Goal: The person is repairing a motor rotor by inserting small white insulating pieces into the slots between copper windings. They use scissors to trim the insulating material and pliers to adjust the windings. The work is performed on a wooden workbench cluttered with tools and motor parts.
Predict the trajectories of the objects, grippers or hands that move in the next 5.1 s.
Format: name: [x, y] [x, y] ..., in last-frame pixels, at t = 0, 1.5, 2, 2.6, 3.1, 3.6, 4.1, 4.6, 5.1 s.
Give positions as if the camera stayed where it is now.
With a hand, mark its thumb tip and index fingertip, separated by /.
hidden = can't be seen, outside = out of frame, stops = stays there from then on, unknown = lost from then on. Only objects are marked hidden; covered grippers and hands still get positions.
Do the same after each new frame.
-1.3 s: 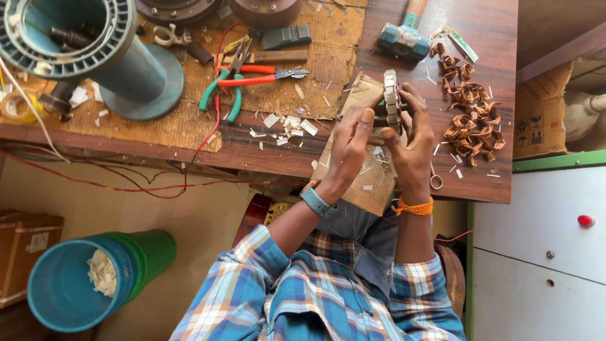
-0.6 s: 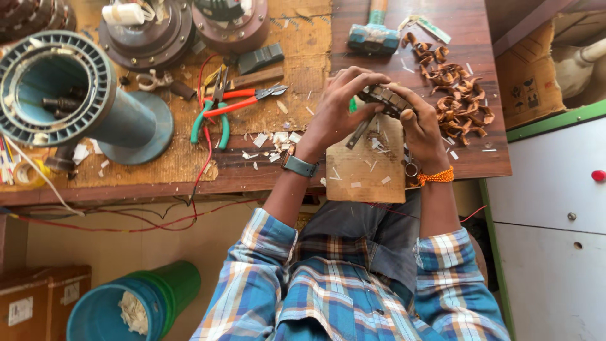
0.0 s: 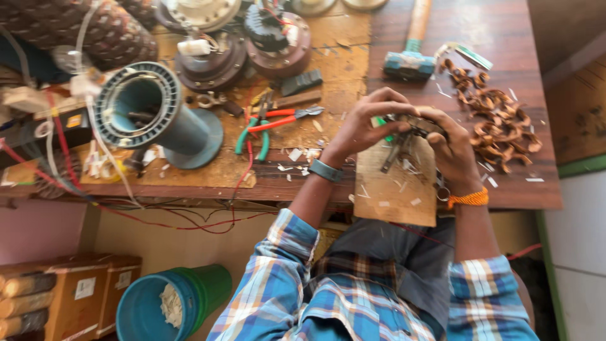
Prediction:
round slotted motor rotor with shaft: [413, 124] [411, 118] [406, 110] [403, 121] [395, 122] [395, 121] [396, 135] stops
small white insulating piece: hidden hidden hidden hidden hidden [295, 194] [343, 221] [355, 220] [345, 200]
left hand: [408, 128]/[415, 110] [406, 124]/[409, 109] [396, 116]/[391, 87] [302, 138]/[302, 132] [299, 163]/[299, 151] [294, 200]/[295, 193] [341, 225]/[340, 190] [355, 228]/[353, 217] [350, 233]/[352, 230]
right hand: [429, 139]/[416, 111] [422, 126]/[415, 107] [423, 124]/[415, 102] [402, 130]/[433, 99] [382, 134]/[406, 122] [376, 133]/[401, 119] [355, 226]/[348, 216] [364, 227]/[364, 223] [439, 201]/[439, 199]

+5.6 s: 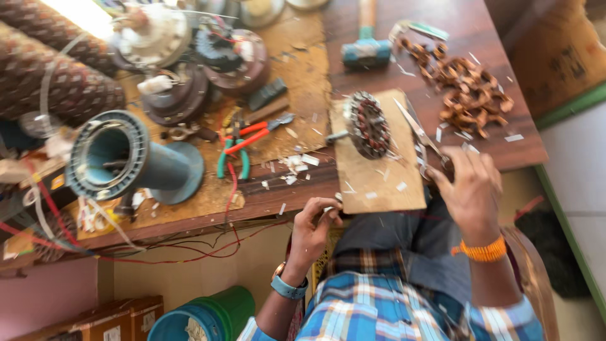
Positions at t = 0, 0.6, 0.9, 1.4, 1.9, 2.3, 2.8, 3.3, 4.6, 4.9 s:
steel scissors: [424, 139] [456, 206] [400, 244] [387, 230] [386, 233] [445, 221] [466, 226] [474, 240] [391, 241] [385, 239]
small white insulating piece: [330, 208] [388, 183] [399, 189] [385, 188] [375, 194] [390, 213] [406, 234] [409, 231] [371, 195] [372, 197]
left hand: [334, 210]/[338, 206] [382, 189]/[386, 183] [396, 190]/[394, 181] [383, 191]/[393, 183] [374, 197]/[378, 193] [377, 207]/[394, 188] [405, 240]/[421, 211] [413, 239]/[415, 232] [365, 193]/[365, 185] [366, 196]/[374, 186]
right hand: [432, 170]/[445, 149] [446, 226]/[445, 202] [402, 285]/[379, 251] [385, 281]/[374, 252] [388, 278]/[381, 262] [413, 249]/[402, 217] [417, 238]/[420, 227] [414, 240]/[422, 229] [394, 294]/[376, 268] [389, 296]/[368, 271]

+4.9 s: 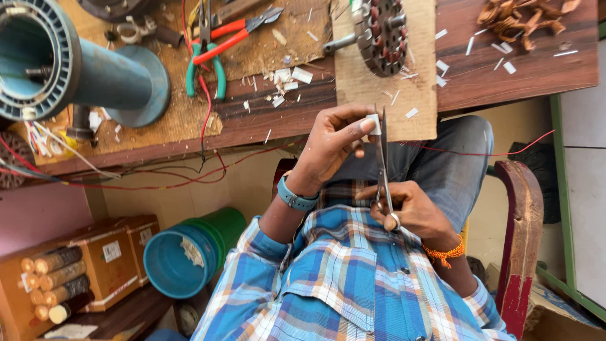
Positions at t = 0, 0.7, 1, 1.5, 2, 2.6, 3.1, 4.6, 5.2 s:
steel scissors: [383, 173] [375, 174] [372, 176] [376, 177] [481, 127] [461, 49] stops
small white insulating piece: [373, 124] [361, 130] [358, 137] [362, 139] [350, 130] [382, 142] [392, 138] [416, 146] [414, 147]
left hand: [367, 124]/[377, 111] [356, 129]/[364, 123] [352, 136]/[361, 130] [357, 135]/[364, 130] [348, 126]/[351, 120] [376, 147]/[377, 125] [385, 143]/[385, 123] [407, 167]/[407, 160] [405, 151]/[399, 146]
right hand: [379, 228]/[359, 201] [373, 228]/[360, 207] [378, 233]/[367, 217] [378, 227]/[374, 214] [460, 173]/[454, 156] [479, 95]/[479, 66] [395, 145]/[399, 135] [414, 152]/[419, 148] [419, 146]/[422, 148]

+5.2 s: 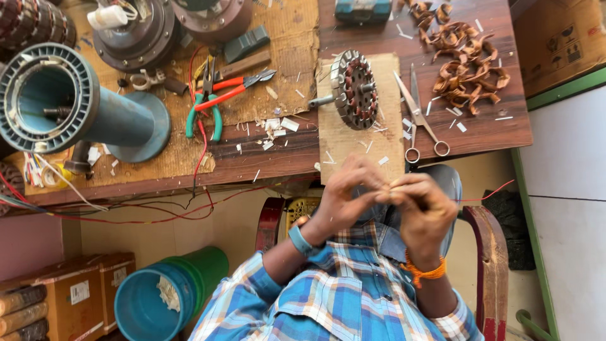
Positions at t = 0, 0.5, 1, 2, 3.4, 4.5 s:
small white insulating piece: [388, 190] [384, 123] [358, 91] hidden hidden hidden
left hand: [381, 194]/[375, 188] [370, 112]/[335, 80] [367, 108]/[352, 56] [372, 109]/[354, 59] [357, 112]/[343, 95] [351, 105]/[343, 90]
right hand: [393, 189]/[395, 191] [390, 125]/[394, 122] [364, 90]/[365, 88] [360, 92]/[364, 83] [364, 95]/[367, 88] [350, 113]/[362, 79]

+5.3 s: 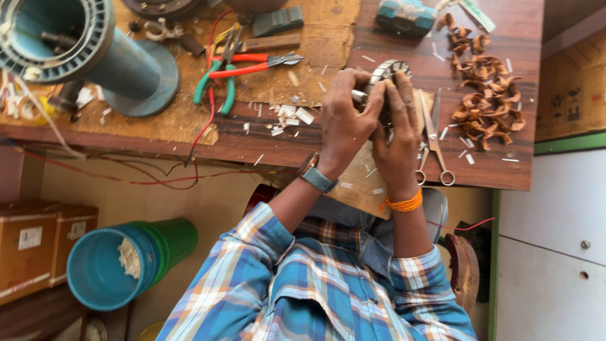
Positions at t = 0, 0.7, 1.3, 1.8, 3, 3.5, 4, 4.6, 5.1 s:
round slotted motor rotor with shaft: [386, 93] [385, 100] [385, 101] [385, 100] [379, 108] stops
small white insulating piece: hidden hidden [283, 100] [307, 106] [392, 124] [308, 116] [337, 171] [354, 185] [348, 186]
left hand: [383, 85]/[370, 83] [288, 116]/[285, 106] [280, 99]/[276, 91] [305, 101]/[308, 97] [499, 302]/[556, 295] [280, 143]/[279, 133] [328, 173]/[328, 164] [350, 192]/[351, 180] [351, 190]/[351, 181]
right hand: [377, 115]/[391, 82] [376, 120]/[395, 84] [382, 118]/[394, 88] [395, 118]/[391, 108] [399, 119]/[397, 118] [314, 123]/[315, 94] [342, 177]/[341, 164] [360, 190]/[359, 186] [370, 186]/[374, 184]

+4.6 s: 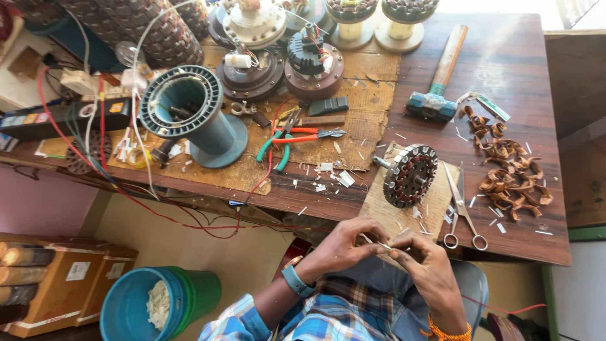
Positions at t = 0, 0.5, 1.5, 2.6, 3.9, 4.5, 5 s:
steel scissors: [460, 207] [460, 207] [461, 232] [400, 270] [381, 281] [472, 312] [479, 311]
small white insulating piece: [386, 247] [381, 245] [380, 257] [391, 242] [370, 250] [398, 285] [411, 295]
left hand: [383, 252]/[384, 240] [383, 250]/[384, 241] [385, 257]/[391, 256] [388, 243]/[396, 242] [370, 246]/[374, 245] [400, 289]/[418, 254] [407, 293]/[415, 287]
right hand: [392, 254]/[391, 250] [403, 248]/[407, 245] [451, 277]/[482, 246] [374, 335]/[353, 294] [367, 339]/[360, 333] [406, 293]/[418, 284] [408, 299]/[422, 295]

